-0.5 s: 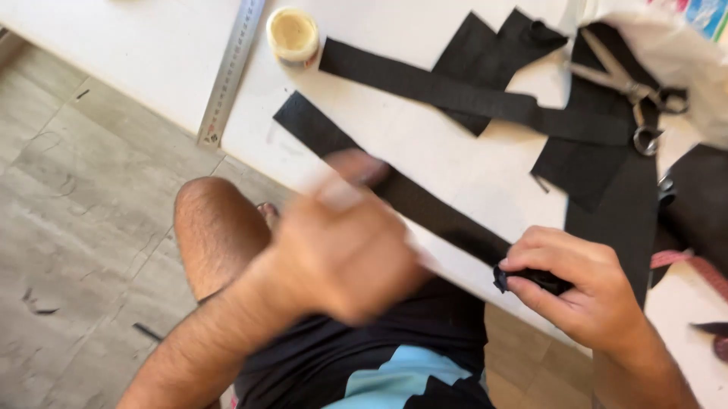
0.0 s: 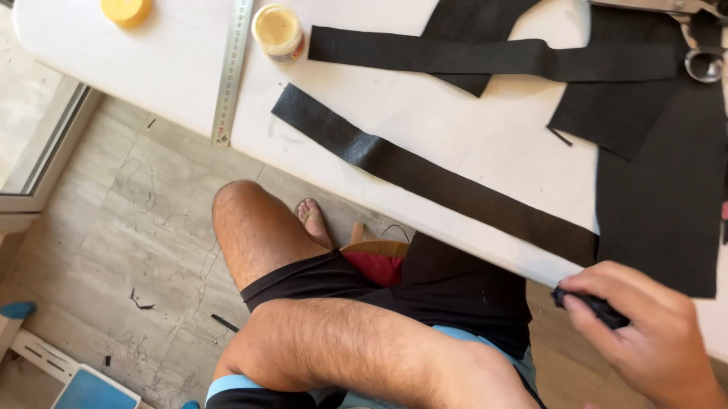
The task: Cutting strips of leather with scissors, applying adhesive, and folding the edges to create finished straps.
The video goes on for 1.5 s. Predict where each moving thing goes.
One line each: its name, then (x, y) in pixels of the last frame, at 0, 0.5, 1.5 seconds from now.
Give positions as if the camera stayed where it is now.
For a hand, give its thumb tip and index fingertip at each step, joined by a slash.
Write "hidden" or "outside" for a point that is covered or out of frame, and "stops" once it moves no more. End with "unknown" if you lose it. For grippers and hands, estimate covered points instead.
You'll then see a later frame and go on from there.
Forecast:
long black leather strip with glossy adhesive coating: (430, 181) (417, 163) (446, 51)
small folded black leather scrap: (591, 307) (593, 213) (596, 6)
left hand: (549, 332)/(548, 329) (457, 237)/(482, 260) (433, 195)/(409, 145)
right hand: (566, 287)/(564, 282) (572, 256)/(589, 218) (545, 38)/(573, 18)

